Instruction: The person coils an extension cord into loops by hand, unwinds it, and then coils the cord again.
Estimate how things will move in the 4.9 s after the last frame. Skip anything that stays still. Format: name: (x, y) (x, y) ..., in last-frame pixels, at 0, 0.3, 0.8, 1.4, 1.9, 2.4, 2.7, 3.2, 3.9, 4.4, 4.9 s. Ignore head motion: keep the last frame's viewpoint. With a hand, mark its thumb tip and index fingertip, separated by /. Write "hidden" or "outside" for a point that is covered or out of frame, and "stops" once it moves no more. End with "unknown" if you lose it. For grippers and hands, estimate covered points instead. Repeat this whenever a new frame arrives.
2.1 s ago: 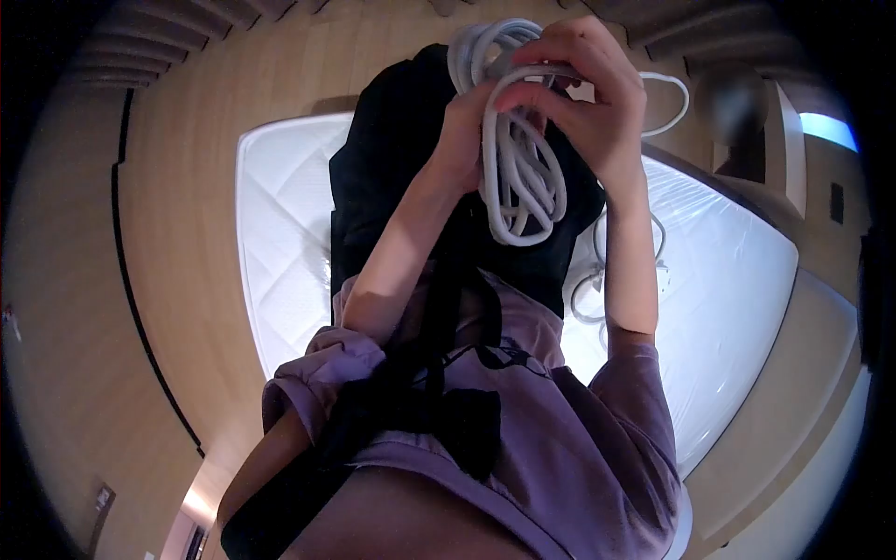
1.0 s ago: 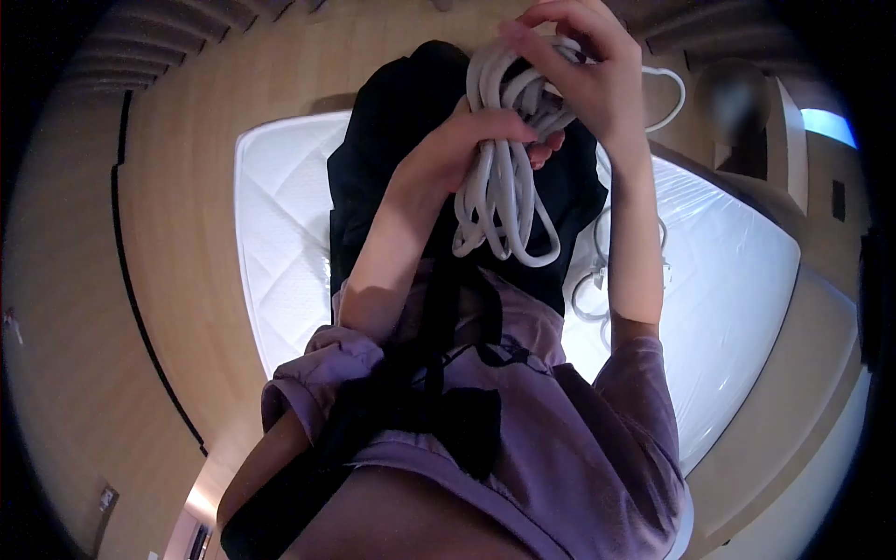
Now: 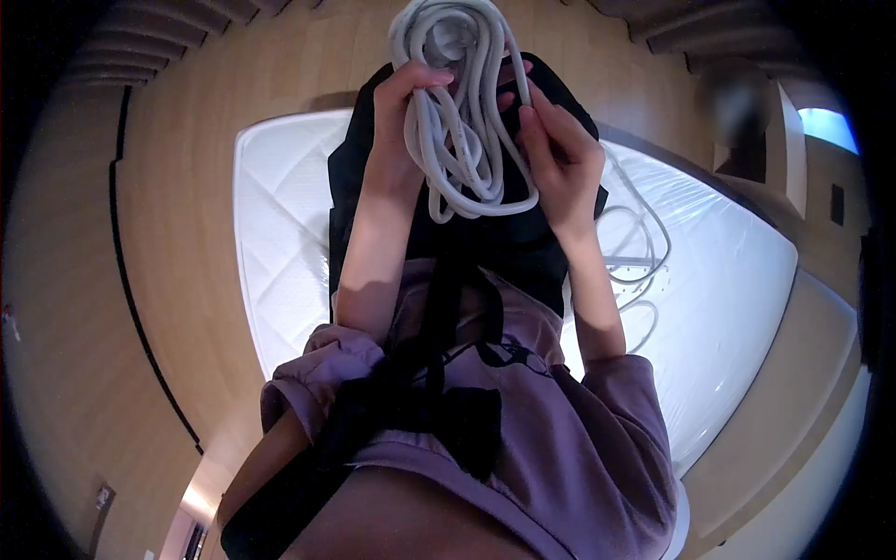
white extension cord with power strip: (459, 115) (458, 116) (459, 120) (326, 101) (470, 105) (530, 162) (525, 155) (538, 166) (426, 118) (456, 120) (458, 122)
left hand: (424, 70)/(447, 60) (453, 68)/(506, 28) (453, 80)/(496, 48) (277, 73)/(306, 41) (495, 66)/(485, 58) (538, 92)/(557, 95) (521, 88)/(556, 94) (564, 198)/(596, 142) (386, 81)/(481, 41) (419, 77)/(473, 38) (444, 88)/(511, 42)
right hand: (519, 116)/(520, 85) (511, 113)/(515, 89) (500, 130)/(498, 121) (539, 188)/(533, 189) (537, 183)/(540, 159) (528, 143)/(547, 81) (516, 121)/(541, 61) (562, 115)/(627, 55) (544, 73)/(524, 57) (518, 111)/(516, 87) (505, 127)/(500, 107)

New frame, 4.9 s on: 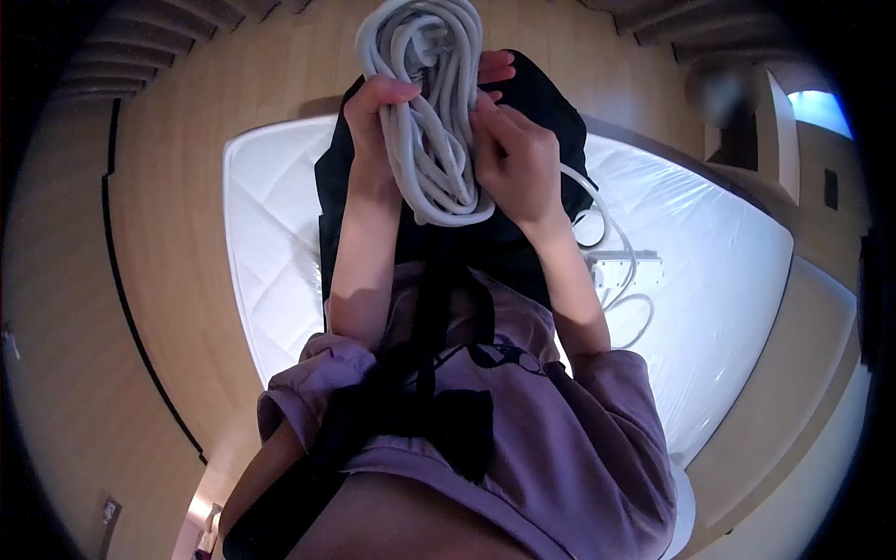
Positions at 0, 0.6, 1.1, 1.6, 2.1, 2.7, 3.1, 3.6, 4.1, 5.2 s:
white extension cord with power strip: (428, 118) (314, 110) (412, 97) (465, 121) (485, 163) (449, 132) (476, 143) (489, 148) (450, 142) (329, 112)
left hand: (407, 84)/(478, 34) (260, 91)/(295, 43) (412, 65)/(415, 52) (486, 77)/(484, 66) (489, 145)/(508, 91) (417, 82)/(493, 68) (474, 109)/(514, 84) (491, 106)/(519, 100) (399, 81)/(487, 59) (249, 83)/(294, 27)
right hand: (479, 120)/(473, 100) (523, 202)/(513, 203) (537, 203)/(523, 172) (480, 144)/(501, 83) (483, 133)/(510, 90) (540, 145)/(551, 117) (553, 104)/(558, 72) (514, 35)/(542, 31) (530, 124)/(528, 123) (536, 178)/(544, 180)

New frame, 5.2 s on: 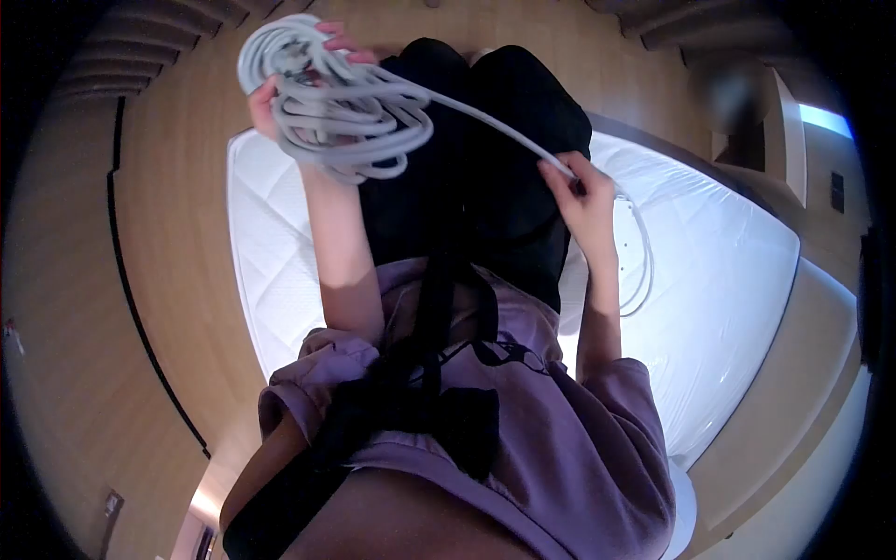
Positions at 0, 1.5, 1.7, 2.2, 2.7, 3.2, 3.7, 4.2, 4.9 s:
white extension cord with power strip: (339, 106) (480, 134) (492, 143) (484, 143) (477, 170) (411, 123) (383, 113) (387, 115) (418, 100)
left hand: (262, 79)/(305, 27) (497, 99)/(497, 79) (507, 105)/(513, 91) (501, 92)/(514, 82) (497, 139)/(523, 118) (371, 81)/(483, 47) (298, 84)/(384, 29) (328, 75)/(416, 36) (384, 63)/(400, 55)
right hand: (537, 171)/(546, 173) (532, 170)/(521, 142) (518, 140)/(508, 104) (509, 106)/(512, 73) (514, 96)/(522, 43) (554, 71)/(526, 77) (470, 156)/(467, 184) (455, 177)/(454, 192) (510, 212)/(503, 196)

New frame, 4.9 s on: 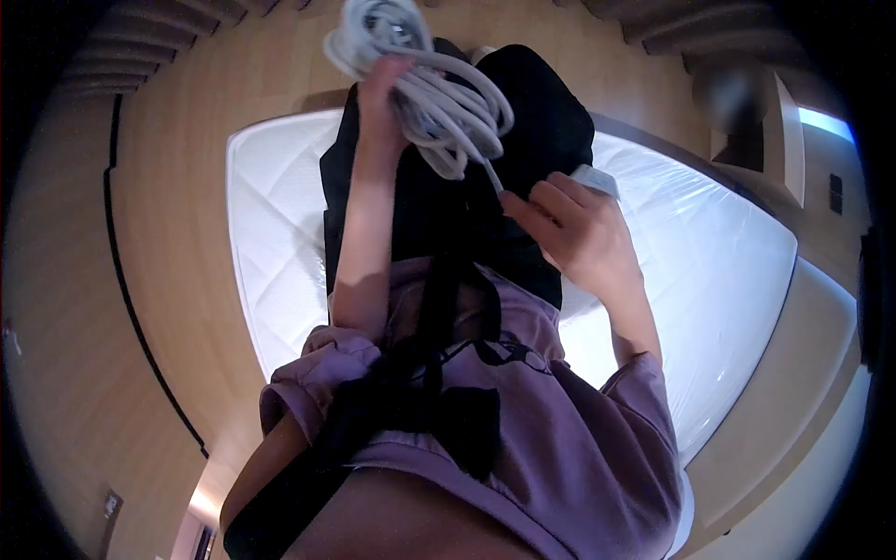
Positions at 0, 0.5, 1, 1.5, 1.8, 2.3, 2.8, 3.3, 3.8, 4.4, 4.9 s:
white extension cord with power strip: (434, 98) (496, 121) (488, 155) (486, 152) (480, 157) (496, 173) (514, 208) (508, 202) (494, 207) (498, 221) (481, 160)
left hand: (397, 57)/(412, 49) (520, 140)/(488, 74) (501, 138)/(496, 92) (497, 130)/(488, 101) (481, 127)/(491, 134) (484, 135)/(500, 137) (504, 197)/(527, 165) (490, 209)/(549, 172) (467, 211)/(512, 176) (485, 246)/(514, 194) (474, 214)/(469, 127)
right hand: (530, 218)/(523, 202) (517, 223)/(513, 212) (500, 197)/(546, 149) (535, 181)/(549, 130) (561, 187)/(556, 131) (582, 164)/(566, 106) (559, 125)/(583, 123) (517, 76)/(532, 73) (598, 102)/(605, 91) (573, 60)/(574, 75) (552, 179)/(498, 108)

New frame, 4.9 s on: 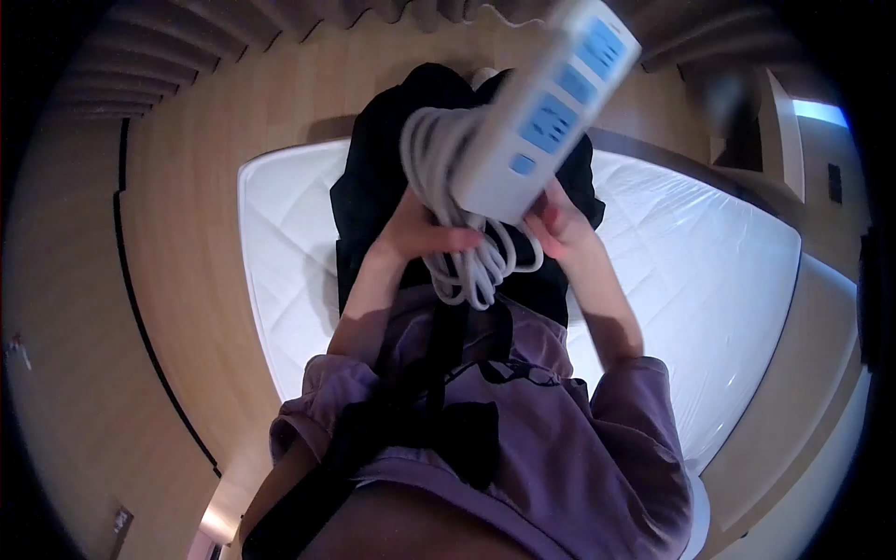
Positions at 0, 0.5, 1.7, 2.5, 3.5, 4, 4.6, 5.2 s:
white extension cord with power strip: (479, 189) (586, 242) (680, 312) (679, 315) (680, 313) (679, 309) (695, 339) (684, 330)
left hand: (474, 244)/(467, 155) (594, 288)/(579, 181) (462, 205)/(493, 209) (459, 203)/(490, 206) (462, 205)/(491, 210) (458, 199)/(487, 201) (468, 205)/(495, 206) (605, 292)/(568, 326)
right hand: (548, 207)/(494, 134) (641, 247)/(598, 188) (692, 330)/(698, 328) (670, 286)/(689, 275) (720, 389)/(713, 395) (782, 487)/(777, 487) (747, 358)/(753, 348) (434, 396)/(460, 377)

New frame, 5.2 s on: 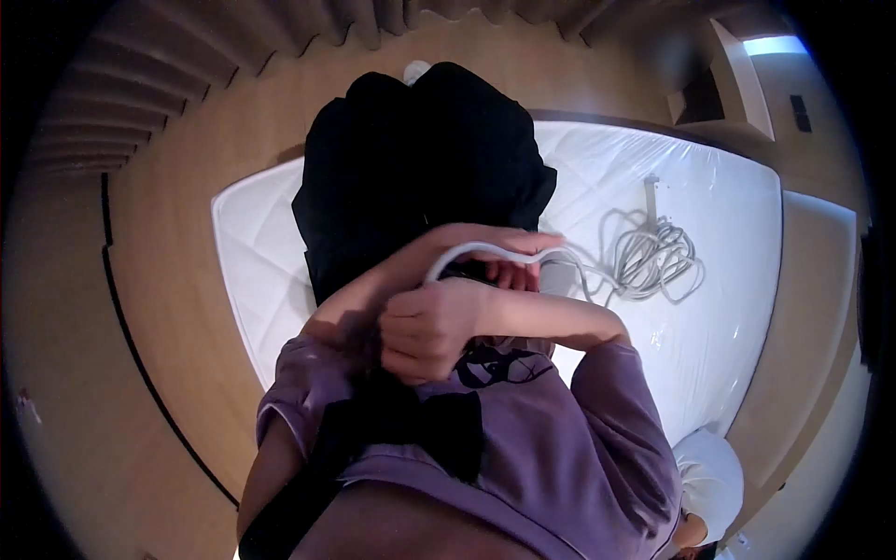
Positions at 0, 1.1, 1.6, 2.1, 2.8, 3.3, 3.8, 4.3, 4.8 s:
white extension cord with power strip: (644, 260) (619, 234) (619, 235) (599, 229) (615, 251) (640, 241) (623, 227) (619, 231) (618, 233)
left hand: (558, 246)/(533, 290) (297, 173)/(329, 158) (278, 169)/(288, 165) (334, 254)/(350, 249) (526, 353)/(516, 327) (402, 162)/(427, 150) (435, 86)/(451, 52) (250, 55)/(292, 36) (338, 66)/(345, 39)
right hand: (394, 366)/(416, 343) (487, 177)/(509, 159) (532, 211)/(524, 187) (641, 172)/(639, 143) (573, 174)/(558, 136) (445, 167)/(447, 145) (562, 70)/(552, 111) (412, 171)/(394, 145) (405, 156)/(402, 138)

